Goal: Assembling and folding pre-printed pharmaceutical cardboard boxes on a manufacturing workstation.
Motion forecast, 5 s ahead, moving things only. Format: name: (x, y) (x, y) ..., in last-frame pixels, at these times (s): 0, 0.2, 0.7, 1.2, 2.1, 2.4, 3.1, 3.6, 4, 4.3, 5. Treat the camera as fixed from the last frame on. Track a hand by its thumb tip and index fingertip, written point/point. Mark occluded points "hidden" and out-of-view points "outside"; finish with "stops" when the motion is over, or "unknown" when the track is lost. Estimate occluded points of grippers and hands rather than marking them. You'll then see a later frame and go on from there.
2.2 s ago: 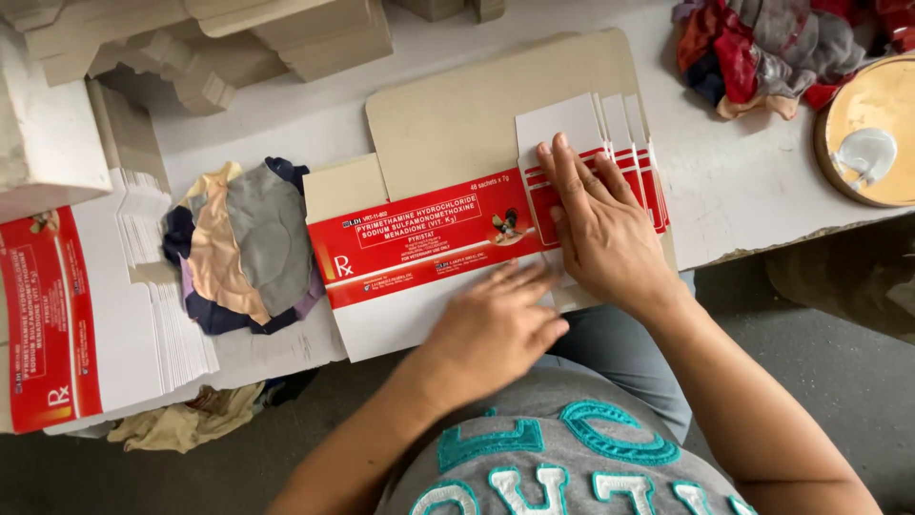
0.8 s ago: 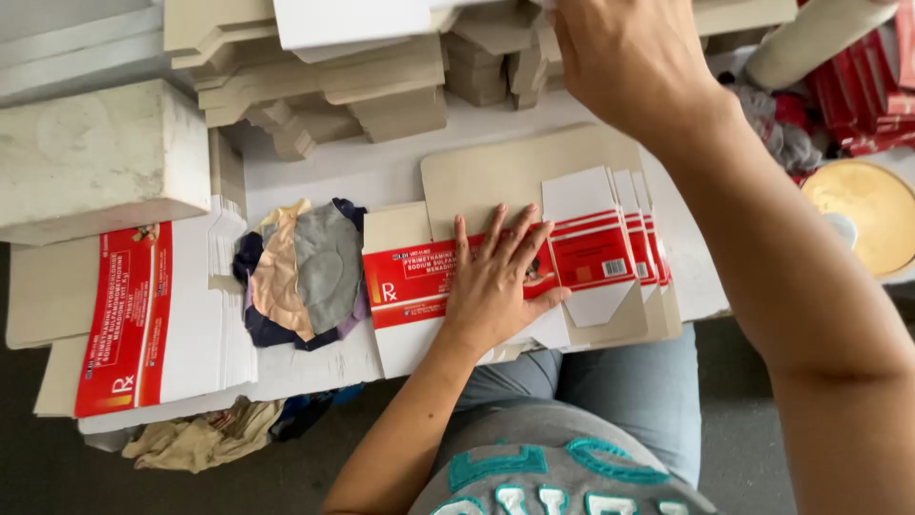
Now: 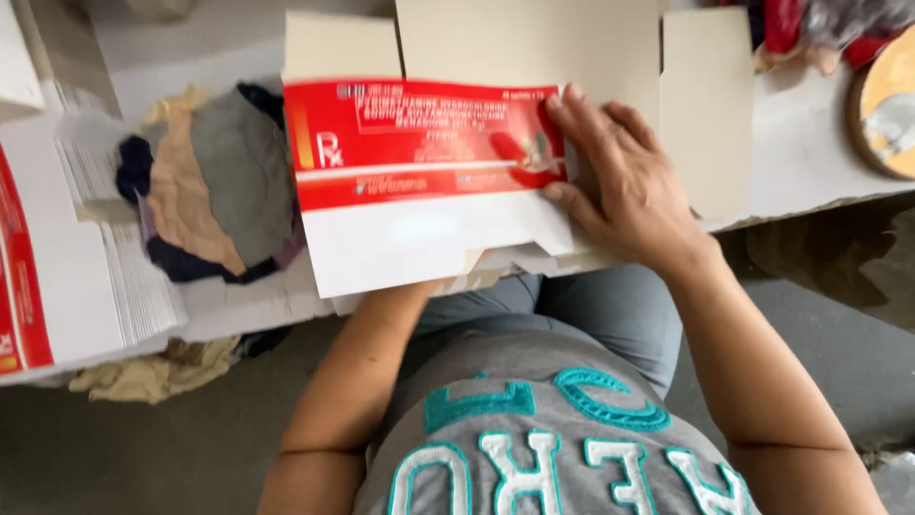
red and white printed carton blank: (508, 114) (500, 118) (513, 113) (512, 128) (517, 110) (515, 118) (516, 117) (528, 125) (540, 126) (548, 117) (535, 138)
left hand: (450, 188)/(445, 146) (276, 140)/(265, 93) (399, 148)/(350, 85) (535, 131)/(526, 86) (547, 129)/(530, 81) (543, 136)/(528, 88) (544, 138)/(528, 88) (545, 141)/(533, 92) (555, 144)/(549, 94) (554, 142)/(544, 90) (531, 152)/(518, 102)
right hand: (549, 189)/(580, 86) (529, 212)/(572, 87) (529, 222)/(566, 91) (622, 190)/(706, 96) (803, 162)/(844, 137) (608, 153)/(589, 105) (607, 203)/(574, 163) (607, 227)/(579, 182) (650, 228)/(654, 176) (741, 193)/(828, 127) (665, 179)/(733, 88)

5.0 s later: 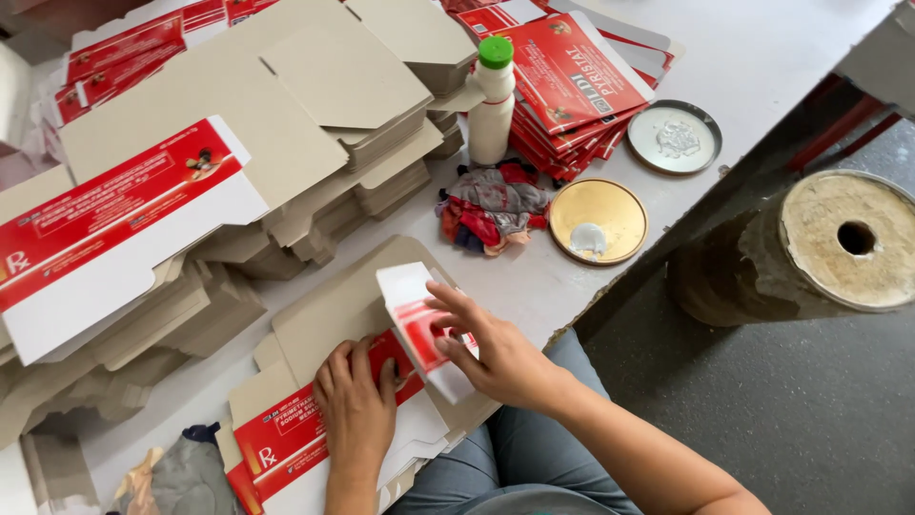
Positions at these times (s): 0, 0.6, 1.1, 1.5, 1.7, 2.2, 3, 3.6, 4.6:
red and white printed carton blank: (365, 365) (356, 373) (332, 385) (345, 416) (367, 395) (362, 382) (329, 362) stops
left hand: (390, 364)/(366, 340) (390, 362)/(365, 339) (393, 359)/(367, 339) (410, 373)/(378, 355) (414, 361)/(385, 346) (413, 357)/(384, 341) (398, 340)/(368, 322) (397, 337)/(368, 320) (468, 423)/(436, 377)
right hand: (441, 348)/(431, 287) (403, 351)/(385, 305) (411, 346)/(392, 300) (433, 349)/(407, 311) (455, 321)/(434, 281) (466, 304)/(448, 275) (413, 394)/(393, 285) (413, 391)/(390, 286) (415, 334)/(393, 286)

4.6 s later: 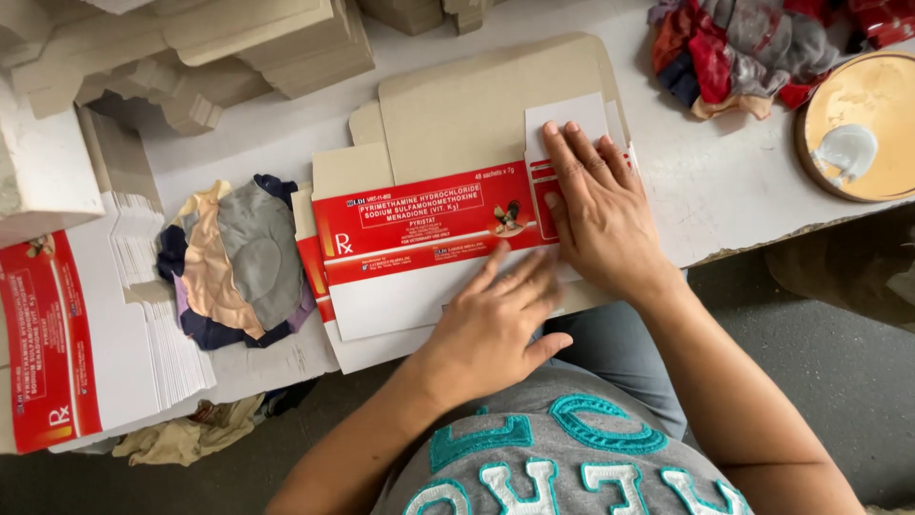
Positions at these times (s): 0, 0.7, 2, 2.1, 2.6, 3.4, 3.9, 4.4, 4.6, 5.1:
red and white printed carton blank: (472, 186) (474, 190) (465, 225) hidden hidden hidden hidden hidden hidden hidden
red and white printed carton blank: hidden hidden (460, 5) (478, 88) (518, 204) (539, 186) (512, 181) (507, 179) (510, 181) (502, 195)
left hand: (556, 319)/(541, 256) (441, 238)/(392, 173) (544, 221)/(513, 141) (539, 217)/(510, 139) (417, 205)/(385, 151) (417, 244)/(365, 199) (438, 238)/(372, 179) (439, 247)/(373, 177) (447, 235)/(401, 162) (529, 189)/(503, 172)
right hand: (546, 199)/(556, 127) (512, 241)/(546, 132) (540, 134)/(513, 65) (532, 244)/(510, 192) (521, 256)/(510, 193) (558, 240)/(563, 176) (543, 278)/(569, 163) (537, 281)/(561, 161) (536, 273)/(563, 155) (550, 236)/(565, 170)

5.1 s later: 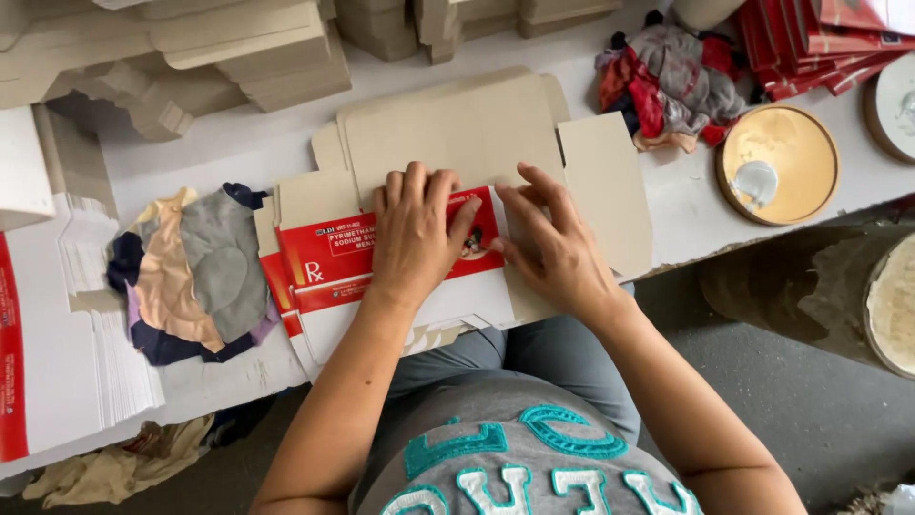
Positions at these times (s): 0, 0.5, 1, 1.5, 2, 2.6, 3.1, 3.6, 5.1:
red and white printed carton blank: (457, 207) (455, 203) (457, 205) (471, 214) (459, 214) (469, 222) (477, 217) (456, 215) (451, 210)
left hand: (475, 197)/(450, 180) (476, 199)/(458, 188) (475, 199)/(454, 194) (479, 202)/(460, 197) (479, 202)/(460, 194) (475, 214)/(458, 203) (486, 211)/(470, 201) (480, 209)/(463, 197) (466, 206)/(448, 199)
right hand: (495, 242)/(505, 179) (487, 248)/(492, 189) (504, 310)/(507, 256) (503, 319)/(516, 255) (598, 278)/(614, 229) (732, 242)/(773, 213) (737, 249)/(774, 216) (636, 227)/(650, 192) (533, 292)/(499, 263)

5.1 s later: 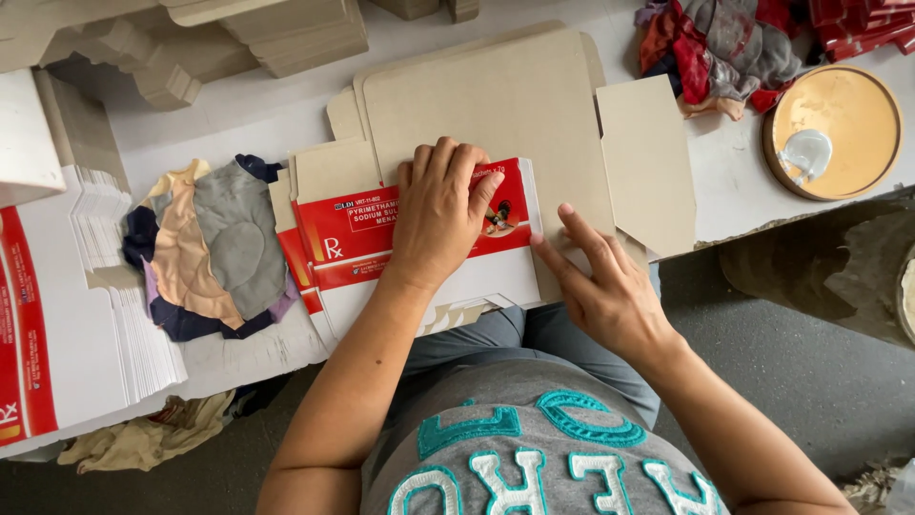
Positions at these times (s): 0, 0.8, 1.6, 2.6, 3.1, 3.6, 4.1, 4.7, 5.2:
red and white printed carton blank: (486, 179) (488, 178) (452, 179) (456, 178) (457, 181) (457, 182) (462, 198) stops
left hand: (503, 175)/(482, 167) (505, 181)/(484, 168) (485, 174)/(480, 164) (494, 178)/(479, 162) (494, 182)/(480, 165) (542, 259)/(511, 185) (545, 243)/(517, 152) (542, 252)/(510, 148) (542, 251)/(510, 147)
right hand: (569, 268)/(536, 237) (557, 214)/(527, 171) (649, 214)/(683, 152) (493, 266)/(526, 136) (496, 269)/(520, 138) (531, 200)/(537, 127) (540, 179)/(559, 79) outside outside

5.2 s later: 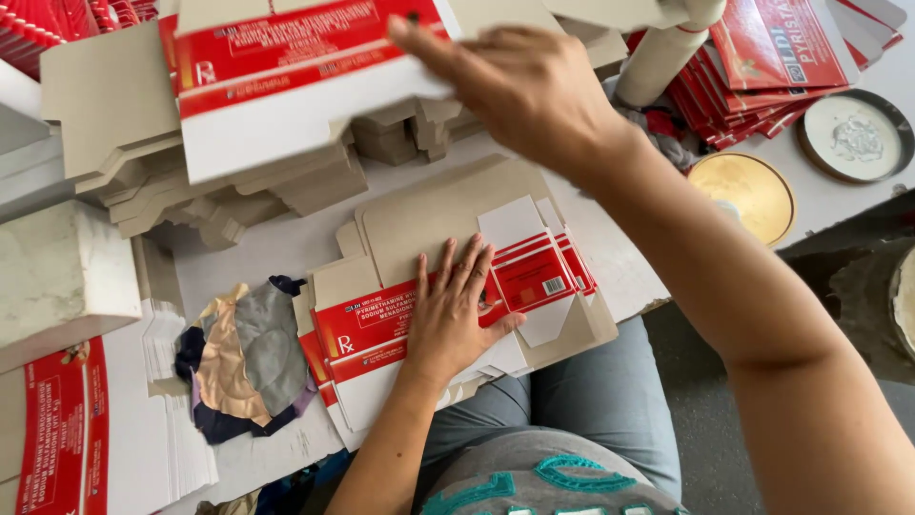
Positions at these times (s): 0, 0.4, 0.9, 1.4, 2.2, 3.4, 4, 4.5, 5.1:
red and white printed carton blank: (400, 31) (476, 287) (469, 287) (485, 277) (460, 284) (475, 285) (475, 284) (476, 284) (455, 290)
left hand: (527, 325)/(485, 244) (488, 293)/(449, 245) (322, 274)/(318, 260) (414, 314)/(371, 269) (481, 281)/(467, 274) (492, 280)/(473, 276) (490, 278)/(471, 274) (488, 278)/(469, 277) (476, 277)/(464, 276)
right hand: (455, 89)/(413, 37) (521, 400)/(501, 331) (495, 338)/(491, 255) (515, 365)/(500, 255) (690, 252)/(736, 210) (535, 293)/(513, 275) (549, 324)/(521, 311) (559, 344)/(534, 330) (570, 302)/(574, 243)

